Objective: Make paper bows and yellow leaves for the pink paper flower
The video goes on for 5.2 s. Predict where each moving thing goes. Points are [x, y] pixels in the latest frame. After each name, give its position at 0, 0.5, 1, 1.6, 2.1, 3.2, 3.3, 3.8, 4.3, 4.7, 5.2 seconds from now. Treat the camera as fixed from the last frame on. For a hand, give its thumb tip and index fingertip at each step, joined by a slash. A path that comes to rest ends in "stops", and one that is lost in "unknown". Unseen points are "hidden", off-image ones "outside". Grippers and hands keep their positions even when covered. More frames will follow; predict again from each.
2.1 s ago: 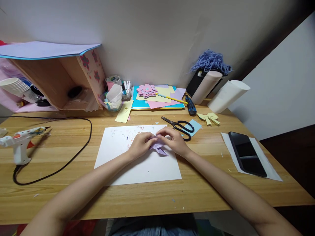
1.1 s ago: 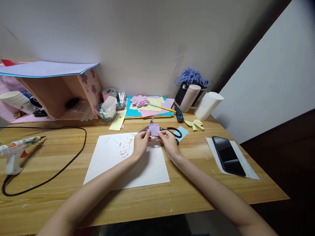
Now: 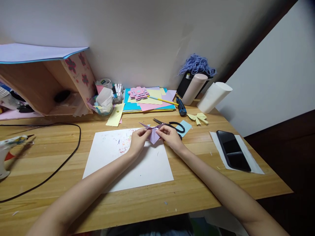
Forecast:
folded purple paper bow: [154, 135] [155, 135] [157, 136] [157, 134] [149, 124] [145, 114] stops
black scissors: [170, 125] [170, 125] [170, 125] [170, 125] [168, 127] [157, 142] stops
left hand: [151, 130]/[152, 135] [153, 132]/[154, 136] [155, 134]/[154, 139] [156, 132]/[156, 136] [149, 125]/[148, 128] [142, 118]/[143, 122] stops
right hand: [156, 131]/[159, 133] [157, 130]/[160, 133] [158, 131]/[158, 130] [159, 132]/[160, 134] [173, 131]/[173, 126] [158, 140]/[151, 149] stops

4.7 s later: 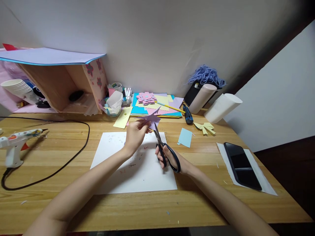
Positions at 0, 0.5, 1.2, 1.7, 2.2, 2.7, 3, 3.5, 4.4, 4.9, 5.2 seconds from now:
folded purple paper bow: [153, 119] [153, 119] [153, 120] [152, 120] [153, 120] [153, 120] [153, 120] [154, 121] [155, 123] [156, 125] [156, 125]

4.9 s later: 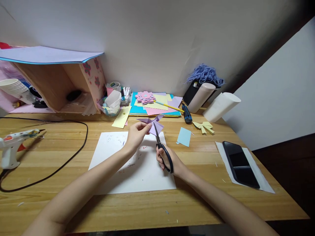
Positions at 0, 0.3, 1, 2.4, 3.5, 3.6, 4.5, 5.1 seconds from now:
folded purple paper bow: [155, 125] [155, 125] [155, 125] [159, 131] [161, 139] [161, 139] [160, 140] [169, 127]
black scissors: [161, 146] [161, 146] [161, 146] [185, 133] stops
left hand: [153, 124]/[151, 129] [153, 123]/[151, 128] [153, 124]/[153, 126] [154, 132]/[158, 132] [161, 133]/[159, 140] [161, 133]/[160, 140] [165, 137]/[161, 139] [165, 135]/[166, 136]
right hand: [159, 148]/[158, 155] [157, 149]/[159, 154] [158, 148]/[159, 153] [186, 122]/[172, 125] [169, 140]/[168, 131] [171, 138]/[168, 136] [169, 138]/[167, 137] [176, 136]/[175, 135]

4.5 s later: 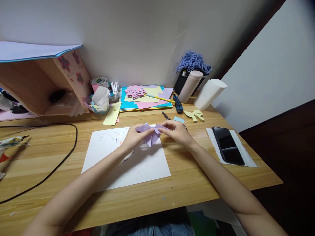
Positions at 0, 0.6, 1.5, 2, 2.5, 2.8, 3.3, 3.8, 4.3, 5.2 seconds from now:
folded purple paper bow: [151, 133] [159, 119] [156, 133] [153, 134] [153, 134] [152, 133] [151, 132] [150, 133] [151, 132] [154, 134]
left hand: [155, 129]/[152, 132] [155, 128]/[157, 129] [157, 132]/[157, 136] [156, 132]/[154, 130] [157, 134]/[152, 129] [155, 131]/[151, 128] [155, 131]/[149, 128] [155, 131]/[148, 127] [154, 130]/[150, 126] [152, 130]/[153, 132]
right hand: [159, 130]/[158, 130] [166, 127]/[165, 127] [162, 126]/[164, 127] [158, 132]/[160, 131] [156, 134]/[158, 133] [156, 133]/[158, 131] [157, 132]/[157, 133] [155, 134]/[155, 135] [157, 131]/[158, 134] [155, 132]/[156, 131]

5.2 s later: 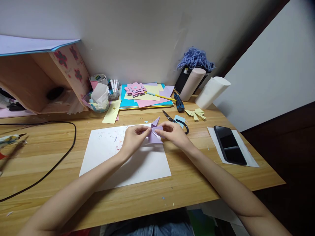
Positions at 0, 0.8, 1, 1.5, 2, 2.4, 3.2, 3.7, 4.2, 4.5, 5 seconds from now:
left hand: [153, 129]/[153, 131] [154, 133]/[155, 134] [154, 133]/[155, 134] [153, 130]/[153, 132] [157, 132]/[152, 129] [156, 130]/[151, 127] [157, 132]/[152, 128] [155, 131]/[150, 127] [155, 131]/[149, 126] stops
right hand: [156, 131]/[157, 130] [154, 133]/[155, 133] [154, 134]/[155, 133] [155, 132]/[155, 130] [157, 132]/[158, 130] [157, 131]/[160, 132] [158, 133]/[158, 133] [156, 132]/[157, 133] [156, 136]/[156, 131] [157, 133]/[158, 136] [156, 133]/[156, 133]

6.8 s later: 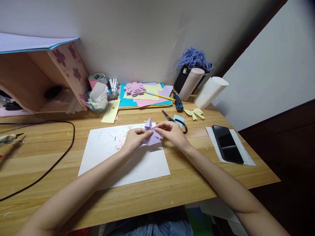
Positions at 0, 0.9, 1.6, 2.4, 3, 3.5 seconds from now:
right hand: [155, 130]/[155, 129] [158, 137]/[152, 136] [156, 137]/[153, 136] [154, 138]/[154, 136] [159, 135]/[153, 133] [158, 139]/[153, 131]

